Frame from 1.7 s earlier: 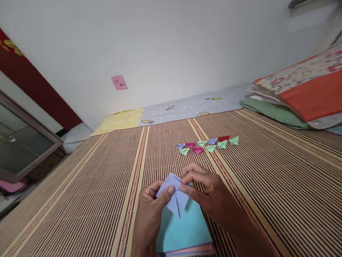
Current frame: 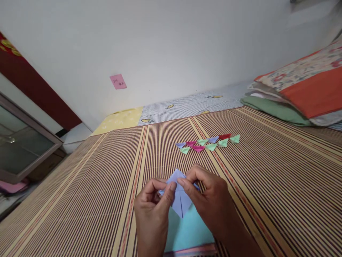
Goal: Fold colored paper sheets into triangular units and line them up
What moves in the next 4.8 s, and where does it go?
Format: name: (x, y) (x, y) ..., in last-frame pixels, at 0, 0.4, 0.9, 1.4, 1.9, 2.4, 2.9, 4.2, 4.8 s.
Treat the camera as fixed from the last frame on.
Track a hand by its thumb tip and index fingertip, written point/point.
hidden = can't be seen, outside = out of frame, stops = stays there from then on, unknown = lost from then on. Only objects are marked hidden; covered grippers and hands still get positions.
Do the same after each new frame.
lavender origami paper: (179, 193) (179, 193) (180, 193) (177, 194) (174, 193) (180, 194) (190, 189) (163, 175) (180, 180)
left hand: (176, 183)/(170, 193) (179, 185)/(168, 192) (181, 185)/(173, 182) (177, 185)/(173, 188) (173, 183)/(170, 187) (186, 187)/(181, 195) (171, 182)/(171, 181) (164, 178)/(161, 172) (180, 184)/(176, 184)
right hand: (182, 178)/(192, 193) (184, 178)/(193, 193) (182, 179)/(192, 192) (179, 183)/(186, 183) (182, 183)/(187, 198) (181, 178)/(185, 190) (191, 174)/(196, 186) (168, 190)/(170, 185) (180, 182)/(182, 189)

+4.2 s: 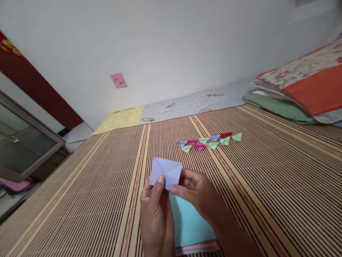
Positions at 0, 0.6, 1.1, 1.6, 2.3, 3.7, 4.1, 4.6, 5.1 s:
lavender origami paper: (166, 173) (182, 179) (180, 181) (176, 184) (172, 176) (173, 181) (174, 182) (174, 182) (179, 187)
left hand: (166, 176)/(163, 170) (182, 182)/(179, 182) (179, 182)/(175, 186) (175, 185)/(172, 182) (169, 181)/(173, 187) (173, 180)/(169, 184) (174, 181)/(169, 186) (174, 179)/(173, 185) (182, 184)/(177, 191)
right hand: (170, 188)/(173, 183) (182, 180)/(184, 187) (181, 181)/(182, 188) (181, 183)/(177, 183) (179, 180)/(183, 190) (179, 180)/(187, 190) (179, 181)/(187, 193) (178, 182)/(185, 192) (182, 178)/(186, 190)

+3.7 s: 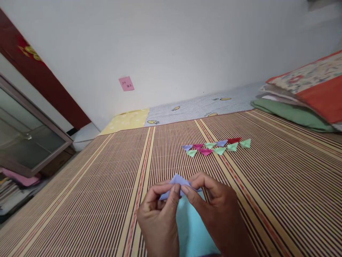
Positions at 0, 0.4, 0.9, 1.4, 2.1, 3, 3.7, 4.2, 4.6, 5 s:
lavender origami paper: (178, 186) (179, 186) (179, 186) (184, 193) (185, 195) (192, 187) (180, 189) (176, 189) (189, 189) (193, 189)
left hand: (178, 184)/(173, 189) (179, 186)/(174, 191) (179, 184)/(178, 190) (187, 189)/(182, 196) (189, 189)/(181, 198) (176, 182)/(188, 192) (182, 188)/(181, 195) (180, 187)/(177, 198) (194, 192)/(191, 195) (196, 194)/(193, 197)
right hand: (185, 185)/(192, 196) (185, 186)/(193, 199) (183, 187)/(191, 198) (187, 183)/(192, 197) (189, 182)/(190, 181) (198, 177)/(201, 190) (185, 192)/(198, 205) (207, 174)/(209, 189) (195, 180)/(197, 192) (196, 177)/(201, 192)

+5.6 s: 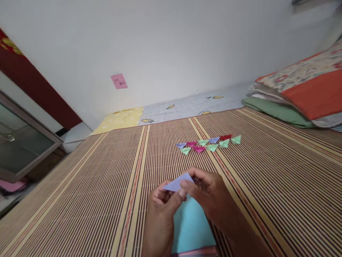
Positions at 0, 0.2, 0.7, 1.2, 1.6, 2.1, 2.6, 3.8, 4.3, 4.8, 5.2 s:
lavender origami paper: (181, 183) (186, 193) (188, 190) (183, 187) (171, 182) (169, 179) (173, 181) (180, 181) (169, 191) (166, 197) (181, 190)
left hand: (184, 187)/(180, 192) (189, 197)/(183, 201) (181, 189)/(178, 177) (176, 185)/(175, 173) (172, 181)/(170, 171) (175, 180)/(175, 174) (179, 185)/(180, 176) (179, 184)/(176, 172) (172, 190)/(171, 171) (175, 183)/(169, 174) (161, 184)/(170, 174)
right hand: (184, 178)/(185, 187) (183, 180)/(192, 195) (187, 168)/(190, 184) (185, 168)/(186, 185) (179, 181)/(184, 178) (179, 189)/(171, 182) (180, 181)/(176, 187) (186, 178)/(181, 176) (180, 191)/(171, 188) (180, 194)/(169, 192) (192, 182)/(181, 185)

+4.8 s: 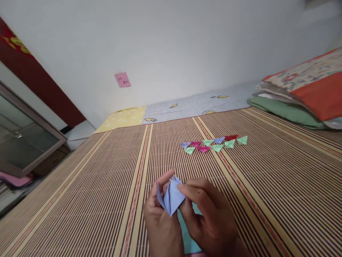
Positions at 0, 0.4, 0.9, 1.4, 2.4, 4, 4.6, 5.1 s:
lavender origami paper: (172, 196) (188, 190) (177, 194) (180, 202) (194, 192) (189, 191) (198, 187) (199, 192)
left hand: (181, 182)/(174, 173) (167, 184)/(175, 173) (169, 181)/(171, 179) (176, 180)/(178, 184) (176, 179)/(181, 190) (179, 180)/(182, 183) (185, 183)/(183, 184) (187, 188)/(189, 185)
right hand: (187, 194)/(176, 192) (199, 182)/(188, 185) (191, 187)/(180, 189) (185, 186)/(176, 188) (186, 189)/(182, 187) (191, 186)/(183, 180) (185, 180)/(185, 183) (183, 198)/(182, 188)

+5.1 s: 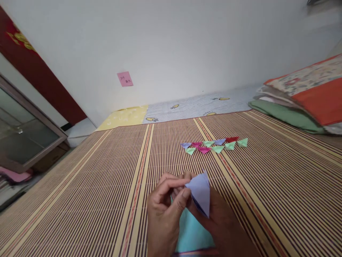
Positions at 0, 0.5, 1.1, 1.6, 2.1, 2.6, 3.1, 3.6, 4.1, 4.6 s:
lavender origami paper: (200, 191) (191, 182) (192, 180) (186, 181) (185, 178) (185, 181) (197, 217) hidden hidden hidden
left hand: (189, 187)/(190, 183) (180, 178)/(186, 177) (185, 184)/(191, 183) (181, 180)/(178, 179) (185, 180)/(177, 177) (180, 177)/(185, 182) (193, 200)/(193, 225) unknown
right hand: (185, 197)/(184, 187) (192, 179)/(189, 178) (195, 176)/(193, 178) (194, 180)/(185, 176) (190, 175)/(184, 167) (192, 172)/(192, 178) (194, 196)/(194, 212) unknown

